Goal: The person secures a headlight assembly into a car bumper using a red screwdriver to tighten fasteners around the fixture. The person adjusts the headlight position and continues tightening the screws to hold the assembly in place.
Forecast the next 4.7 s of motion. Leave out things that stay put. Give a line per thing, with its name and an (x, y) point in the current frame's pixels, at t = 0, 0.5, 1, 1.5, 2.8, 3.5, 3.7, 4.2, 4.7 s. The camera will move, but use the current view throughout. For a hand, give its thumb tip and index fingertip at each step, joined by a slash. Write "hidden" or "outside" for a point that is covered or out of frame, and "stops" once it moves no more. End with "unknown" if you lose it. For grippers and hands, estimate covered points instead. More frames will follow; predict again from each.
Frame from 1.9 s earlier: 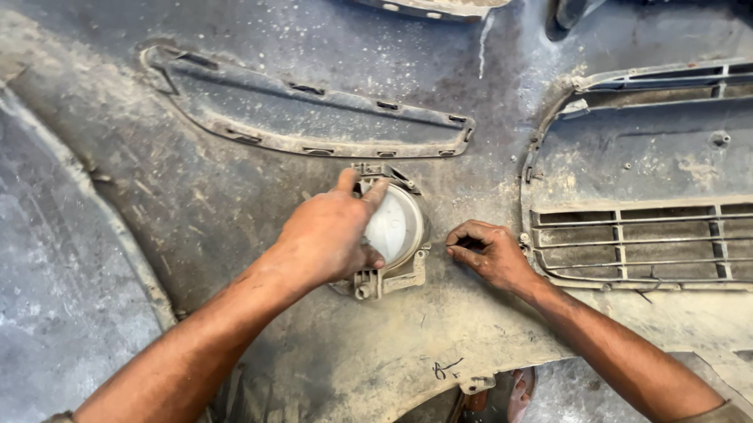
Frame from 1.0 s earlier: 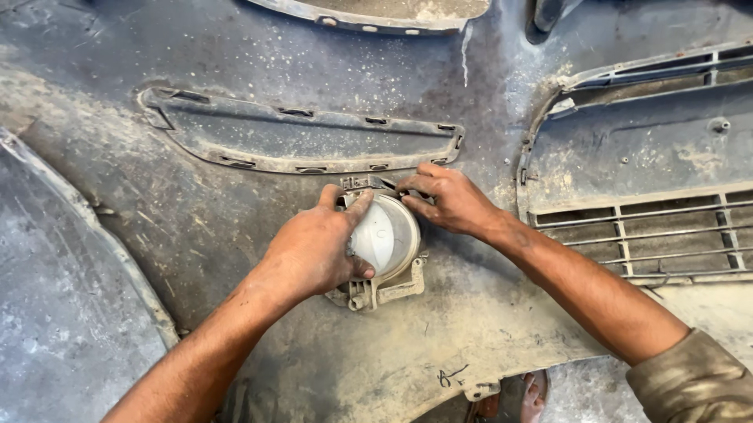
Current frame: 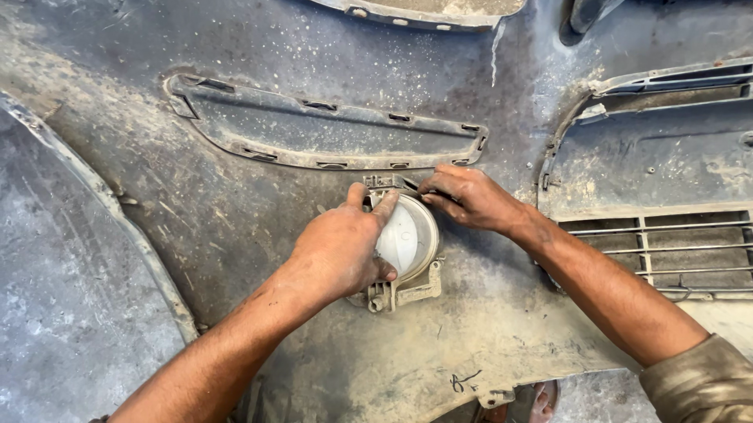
left hand: (386, 283)/(391, 191) (388, 284)/(393, 192) (388, 283)/(392, 192) (390, 284)/(394, 193) (391, 284)/(394, 201) (396, 285)/(395, 201) (396, 283)/(389, 205) (401, 287)/(389, 210) (408, 288)/(390, 220)
right hand: (424, 201)/(420, 190) (428, 199)/(423, 191) (427, 200)/(418, 186) (424, 206)/(428, 190) (466, 189)/(458, 191) (458, 256)/(460, 248) (455, 266)/(453, 259) (446, 271)/(445, 261) (446, 271)/(452, 263)

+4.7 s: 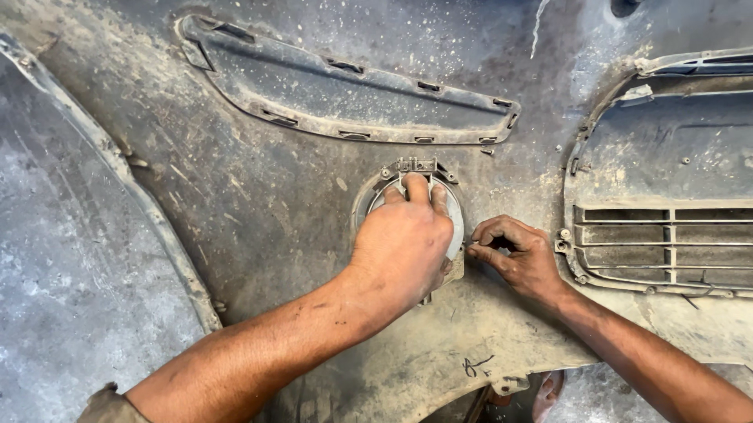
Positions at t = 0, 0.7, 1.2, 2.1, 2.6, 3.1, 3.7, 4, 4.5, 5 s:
left hand: (435, 268)/(423, 195) (423, 244)/(419, 215) (422, 248)/(420, 213) (435, 248)/(420, 214) (426, 234)/(422, 212) (424, 243)/(418, 210) (427, 242)/(421, 211) (426, 245)/(420, 213) (430, 242)/(422, 211) (429, 261)/(427, 183)
right hand: (471, 253)/(479, 245) (475, 250)/(479, 240) (473, 247)/(476, 244) (473, 252)/(467, 246) (476, 261)/(464, 250) (467, 252)/(468, 248) (468, 256)/(462, 243) (465, 255)/(471, 246) (461, 257)/(459, 247) (516, 167)/(516, 151)

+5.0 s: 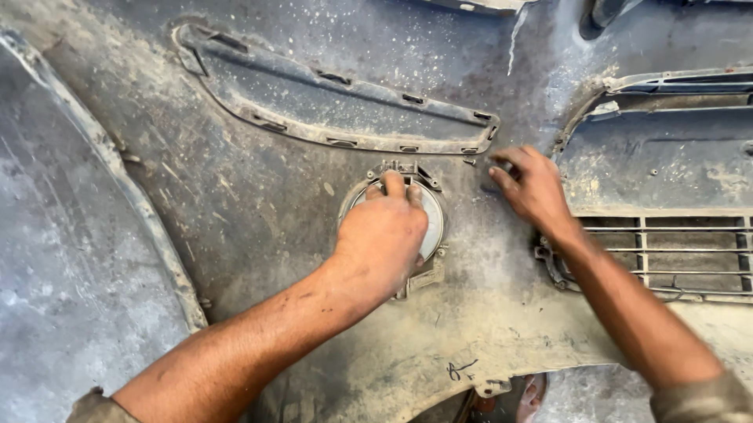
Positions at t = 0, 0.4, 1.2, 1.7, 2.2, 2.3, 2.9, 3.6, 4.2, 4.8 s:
round grey headlight assembly: (406, 226) (412, 225) (410, 228) (409, 229) (410, 229) (410, 228) (412, 229) (412, 229) (411, 231) (494, 143)
small metal screw: (469, 162) (477, 159) (441, 179) (437, 181) (432, 180) (433, 181) hidden hidden hidden hidden
left hand: (410, 264)/(406, 188) (412, 261)/(410, 186) (411, 260)/(405, 192) (410, 262)/(402, 193) (408, 258)/(400, 196) (409, 259)/(401, 197) (409, 263)/(404, 196) (408, 260)/(402, 199) (407, 260)/(402, 200) (72, 253)/(46, 223)
right hand: (492, 174)/(492, 160) (486, 173)/(482, 160) (448, 182)/(442, 179) (440, 181)/(437, 179) (436, 187)/(431, 176) (436, 190)/(435, 179) (442, 196)/(432, 180) (440, 197)/(432, 177) (437, 194)/(449, 181) (515, 133)/(516, 118)

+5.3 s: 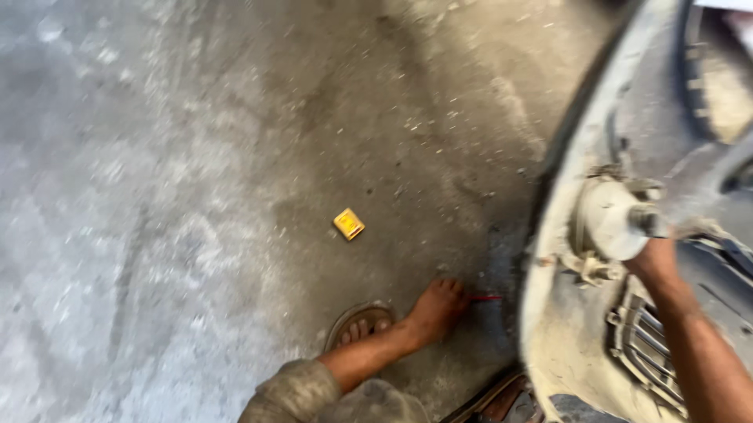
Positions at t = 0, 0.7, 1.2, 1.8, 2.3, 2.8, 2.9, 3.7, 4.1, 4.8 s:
round grey headlight assembly: (612, 223) (557, 266) stops
red screwdriver: (480, 298) (330, 369) outside (680, 259) (675, 256) (681, 272) (694, 255) (719, 302) outside outside
left hand: (455, 312)/(458, 300) (428, 315)/(423, 295) outside/(751, 235) (699, 268)/(673, 239) (694, 267)/(669, 238) (716, 281)/(727, 261) (714, 268)/(738, 241) (728, 229)/(663, 258) outside/(659, 281) (688, 211)/(664, 244)
right hand: (605, 228)/(615, 210) (669, 335)/(647, 311) (611, 319)/(588, 300) (559, 291)/(556, 274) (557, 293)/(555, 276) (600, 293)/(602, 266) (621, 292)/(625, 260) (597, 297)/(589, 278) (584, 290)/(579, 276) (520, 309)/(508, 302)

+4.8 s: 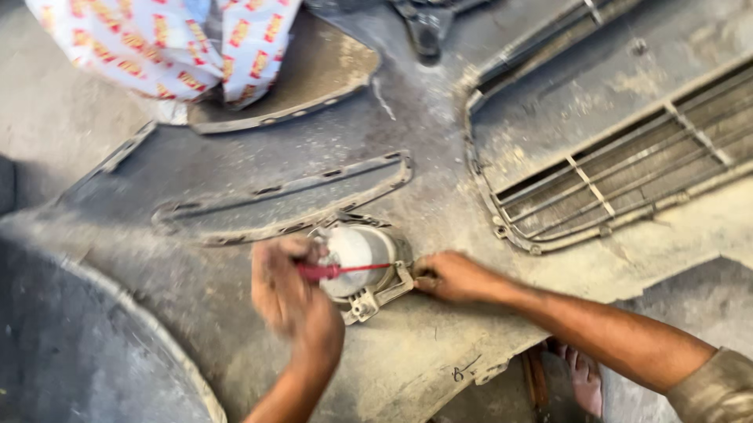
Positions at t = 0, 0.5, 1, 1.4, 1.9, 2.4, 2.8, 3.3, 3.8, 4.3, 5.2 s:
red screwdriver: (333, 270) (311, 265) (324, 263) (337, 268) (336, 265) (322, 277) (324, 264) (277, 320) (270, 344) (265, 353) (285, 345)
left hand: (259, 253)/(303, 258) (221, 256)/(266, 261) (245, 251)/(287, 266) (258, 248)/(275, 288) (260, 241)/(276, 278) (221, 267)/(273, 274) (261, 243)/(296, 272) (273, 330)/(256, 326) (258, 353)/(252, 363) (239, 351)/(241, 356) (279, 349)/(277, 338)
right hand: (414, 285)/(411, 282) (390, 295)/(395, 311) (396, 298)/(397, 309) (394, 299)/(394, 311) (388, 306)/(389, 317) (387, 300)/(389, 315) (385, 299)/(389, 317) (381, 305)/(387, 321) (379, 305)/(386, 321) (374, 308)/(384, 325) (373, 312)/(381, 332)

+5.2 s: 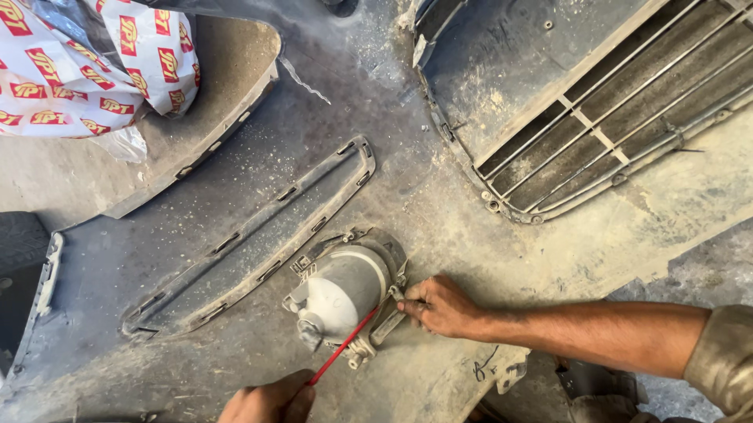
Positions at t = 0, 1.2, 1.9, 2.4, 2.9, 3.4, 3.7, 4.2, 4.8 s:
red screwdriver: (316, 377) (324, 391) (309, 385) (313, 388) (310, 397) (298, 406) (318, 405) (314, 410) (315, 399)
left hand: (310, 387)/(308, 371) (317, 401)/(310, 385) (295, 396)/(289, 386) (299, 399)/(297, 391) (299, 407)/(293, 398) (290, 418)/(289, 404) (305, 412)/(307, 399) (313, 416)/(313, 399) (308, 412)/(309, 391)
right hand: (399, 305)/(414, 321) (394, 309)/(405, 321) (395, 311)/(403, 322) (395, 307)/(405, 317) (396, 316)/(409, 323) (395, 316)/(411, 322) (397, 318)/(411, 322) (392, 321)/(410, 328) (391, 323)/(410, 333)

